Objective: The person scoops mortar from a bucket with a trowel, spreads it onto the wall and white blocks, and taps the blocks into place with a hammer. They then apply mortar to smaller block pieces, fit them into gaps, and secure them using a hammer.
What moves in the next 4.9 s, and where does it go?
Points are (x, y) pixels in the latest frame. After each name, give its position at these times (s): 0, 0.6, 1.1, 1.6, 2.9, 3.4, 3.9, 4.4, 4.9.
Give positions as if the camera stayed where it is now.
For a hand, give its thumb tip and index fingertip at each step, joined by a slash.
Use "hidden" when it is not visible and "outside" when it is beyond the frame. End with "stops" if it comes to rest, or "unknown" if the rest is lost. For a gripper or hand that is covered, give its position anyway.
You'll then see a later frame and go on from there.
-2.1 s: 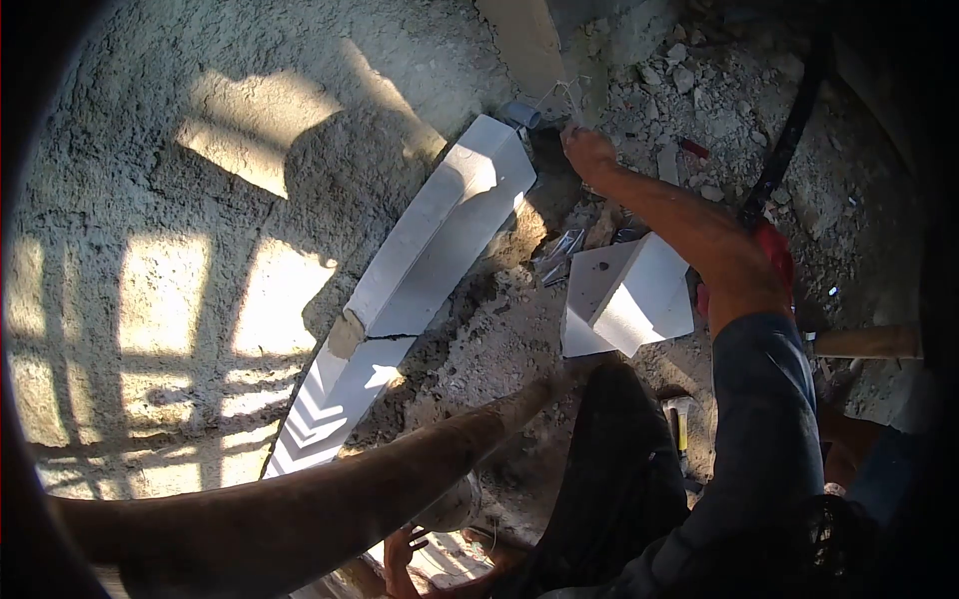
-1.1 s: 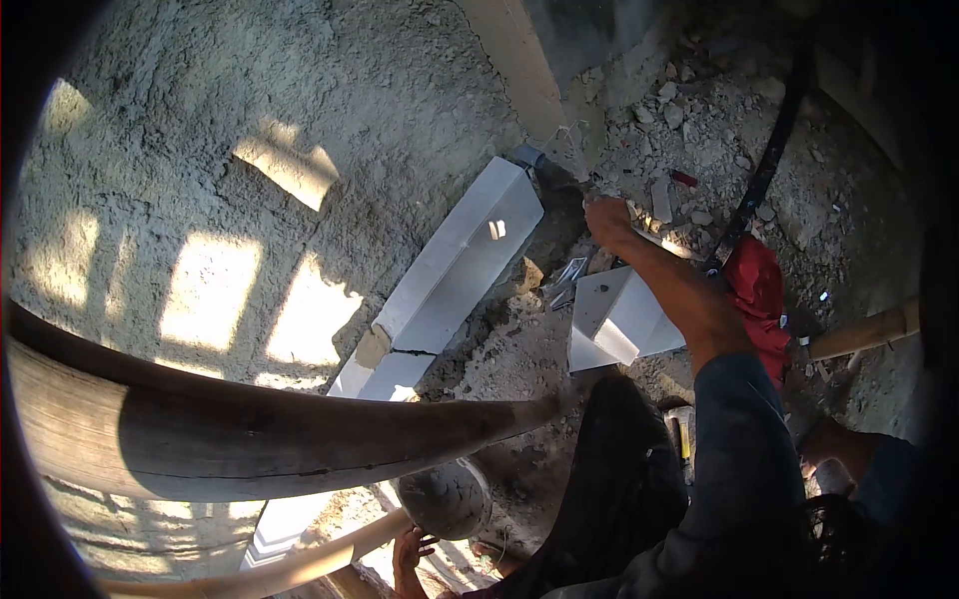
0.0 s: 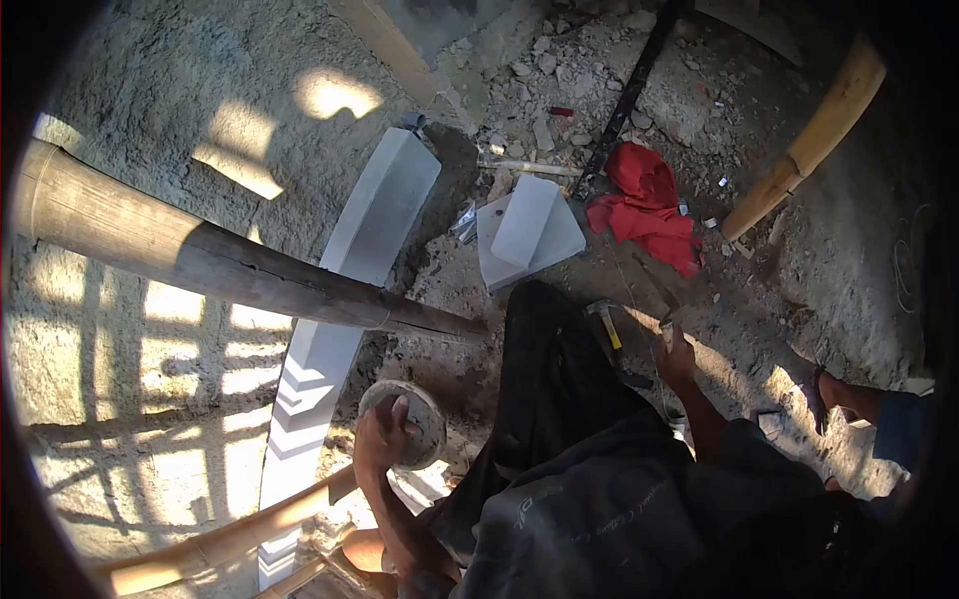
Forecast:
small white block: (524, 220) (527, 217) (532, 223) (538, 250) (526, 293) (516, 331) (502, 335) (507, 279) (527, 252)
pointed metal trowel: (653, 292) (644, 337) (632, 322) (632, 322) (632, 322) (632, 322) (632, 322) (632, 322) (665, 302)
left hand: (406, 395)/(403, 404) (540, 257)/(494, 224) (532, 241)/(508, 231) (537, 311)/(487, 267) (509, 363)/(468, 314) (503, 395)/(464, 323) (485, 353)/(476, 320) (485, 286)/(499, 278) (513, 251)/(519, 251)
right hand: (661, 335)/(674, 322) (663, 328)/(666, 331) (643, 269)/(650, 262) (574, 201)/(567, 197) (521, 340)/(528, 266) (509, 353)/(507, 280) (531, 255)/(522, 222) (659, 354)/(677, 340) (664, 332)/(672, 334)

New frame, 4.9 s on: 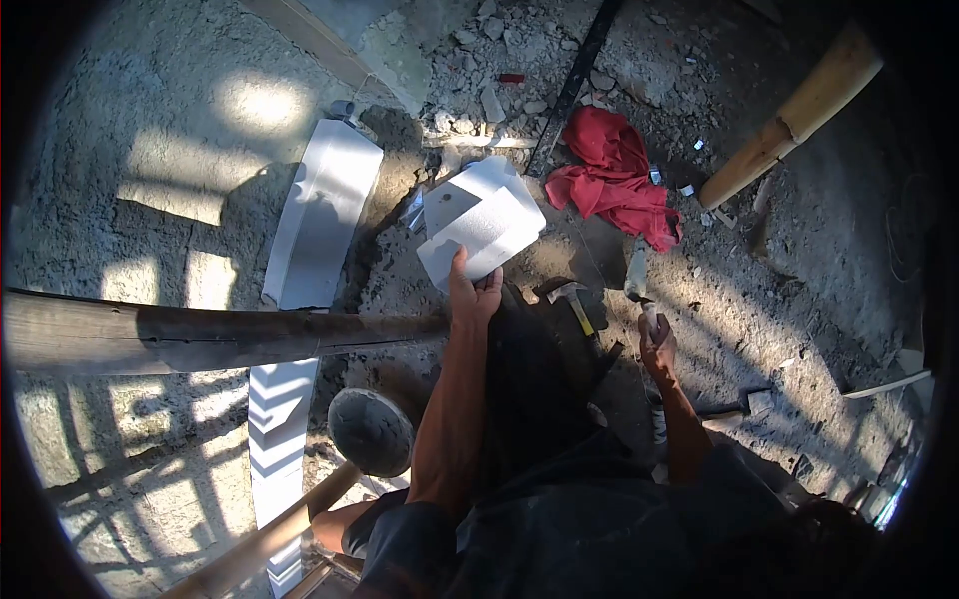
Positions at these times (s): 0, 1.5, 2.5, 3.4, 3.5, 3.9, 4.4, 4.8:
small white block: (479, 240) (630, 259) (655, 295) (663, 263) (659, 271) (646, 278) (641, 284) (639, 291)
pointed metal trowel: (640, 285) (716, 305) (703, 301) (748, 284) (737, 287) (698, 291) (687, 287) (713, 259)
left hand: (459, 244)/(468, 241) (584, 237)/(600, 251) (650, 296)/(638, 295) (640, 280)/(640, 242) (632, 275)/(646, 242) (636, 285)/(624, 257) (629, 305)/(606, 267) (632, 308)/(607, 275)
right hand: (641, 317)/(649, 318) (700, 344)/(710, 341) (707, 349)/(721, 341) (713, 329)/(728, 322) (707, 335)/(725, 324) (696, 344)/(710, 327) (680, 345)/(691, 326) (693, 337)/(694, 321)

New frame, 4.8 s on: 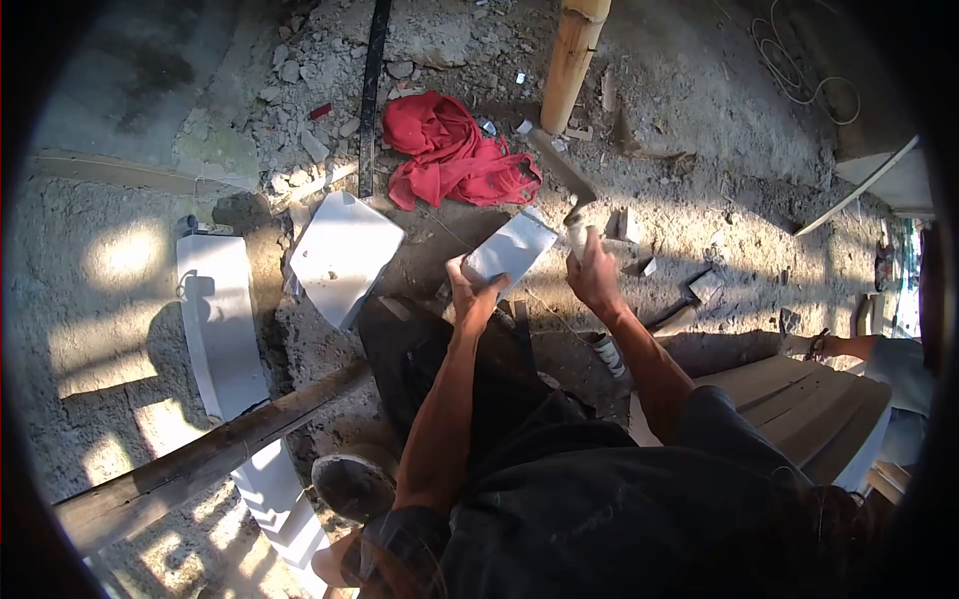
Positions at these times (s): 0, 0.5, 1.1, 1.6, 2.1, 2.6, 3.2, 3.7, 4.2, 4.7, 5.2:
small white block: (509, 252) (518, 237) (508, 223) (497, 251) (500, 256) (501, 255) (498, 255) (506, 238) (373, 312) (333, 500) (335, 583)
pointed metal trowel: (571, 183) (634, 195) (606, 215) (598, 196) (542, 237) (569, 204) (534, 240) (603, 218) (547, 211) (380, 239) (257, 514)
left hand: (509, 272)/(471, 252) (478, 270)/(472, 240) (487, 254)/(467, 212) (472, 282)/(465, 245) (470, 284)/(466, 246) (472, 283)/(469, 254) (468, 285)/(467, 254) (486, 268)/(465, 233) (362, 348)/(310, 324) (317, 550)/(311, 516) (325, 593)/(291, 580)
right hand: (589, 267)/(584, 251) (608, 250)/(615, 239) (595, 267)/(601, 264) (566, 265)/(579, 247) (552, 280)/(559, 269) (558, 266)/(567, 258) (542, 278)/(548, 277) (575, 263)/(579, 266) (541, 262)/(550, 246) (411, 318)/(422, 315) (348, 537)/(312, 523)

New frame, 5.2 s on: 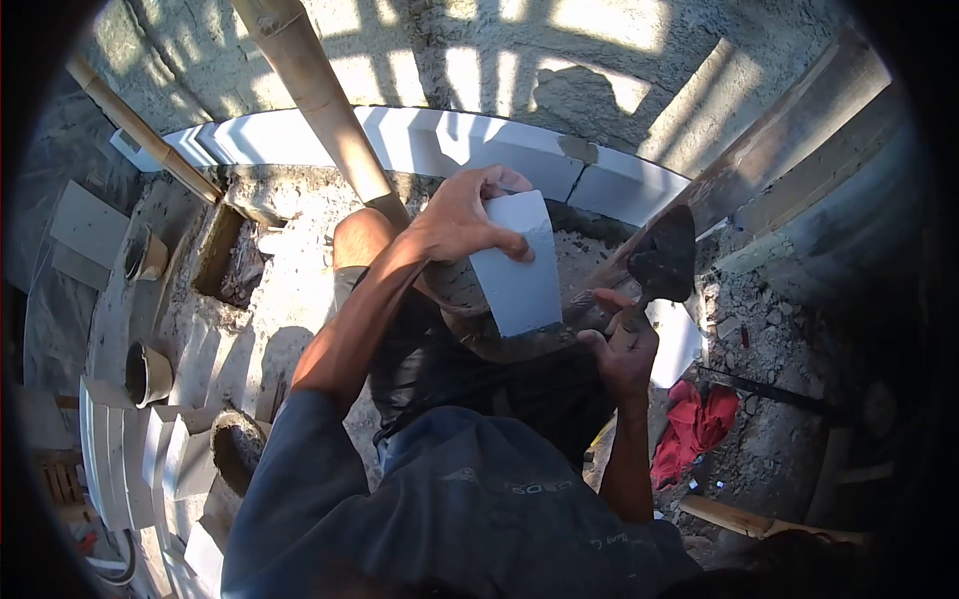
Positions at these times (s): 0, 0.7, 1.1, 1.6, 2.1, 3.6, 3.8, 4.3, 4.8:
small white block: (518, 265) (449, 212) (393, 259) (401, 276) (411, 275) (422, 229) (423, 239) (416, 263) (415, 249)
pointed metal trowel: (661, 262) (506, 112) (477, 254) (465, 266) (473, 278) (524, 233) (519, 212) (493, 194) (503, 192)
left hand: (524, 250)/(521, 192) (444, 213)/(451, 205) (395, 256)/(390, 246) (394, 263)/(400, 263) (410, 263)/(407, 260) (390, 203)/(421, 190) (391, 211)/(418, 203) (393, 234)/(417, 222) (396, 228)/(423, 213)
right hand: (580, 327)/(607, 296) (489, 181)/(501, 180) (511, 249)/(515, 242) (484, 276)/(490, 271) (491, 270)/(502, 284) (564, 269)/(567, 243) (570, 245)/(570, 216) (550, 222)/(541, 188) (546, 231)/(551, 198)

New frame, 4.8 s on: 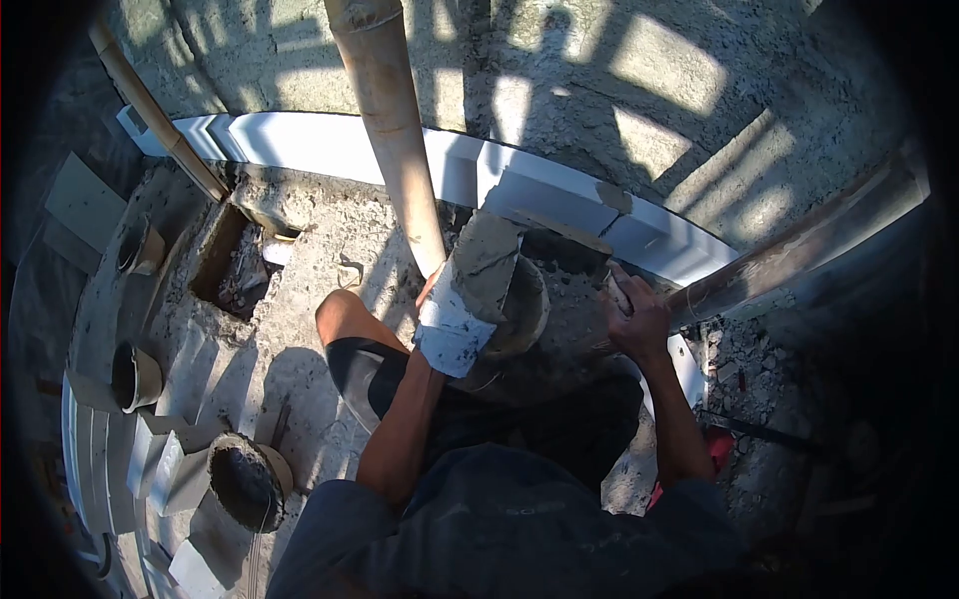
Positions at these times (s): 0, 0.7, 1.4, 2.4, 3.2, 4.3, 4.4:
small white block: (468, 295) (494, 268) (496, 275) (402, 291) (370, 288) (538, 247) (544, 247)
pointed metal trowel: (566, 249) (592, 277) (637, 260) (513, 297) (486, 307) (611, 250) (599, 239)
left hand: (450, 271)/(477, 257) (456, 239)/(488, 232) (489, 288)/(478, 241) (375, 312)/(383, 282) (340, 297)/(362, 278) (497, 233)/(530, 231) (503, 235)/(533, 236)
right hand: (606, 293)/(613, 261) (621, 336)/(632, 302) (647, 334)/(641, 325) (545, 307)/(547, 301) (504, 322)/(508, 323) (605, 319)/(621, 293) (592, 305)/(611, 282)

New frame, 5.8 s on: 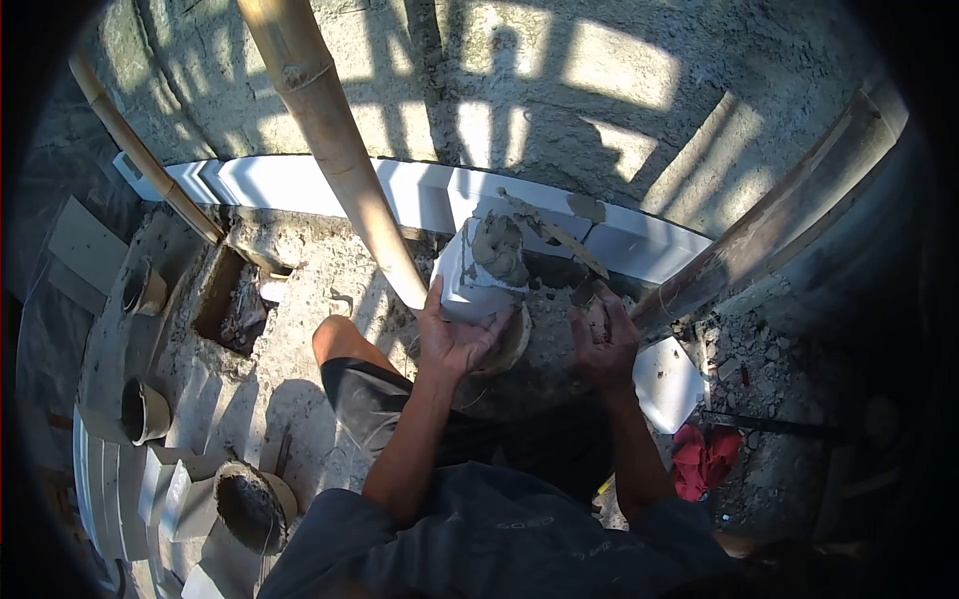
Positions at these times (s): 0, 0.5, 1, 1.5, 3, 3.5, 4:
small white block: (482, 267) (496, 266) (482, 252) (497, 258) (820, 312) (818, 242) (790, 221)
pointed metal trowel: (557, 240) (539, 273) (516, 324) (498, 324) hidden hidden hidden
yellow-handled hammer: (619, 473) (619, 473) (619, 473) (619, 473) (657, 505) (657, 507) (659, 512)
left hand: (438, 274)/(479, 270) (451, 277)/(492, 269) (439, 259)/(477, 249) (459, 244)/(491, 230) (831, 310)/(815, 295) (823, 239)/(815, 226) (794, 232)/(789, 202)
right hand: (573, 311)/(591, 287) (527, 322)/(545, 310) (540, 353)/(548, 335) (516, 348)/(520, 340) (642, 508)/(648, 504) (649, 506)/(653, 499) (650, 517)/(650, 515)

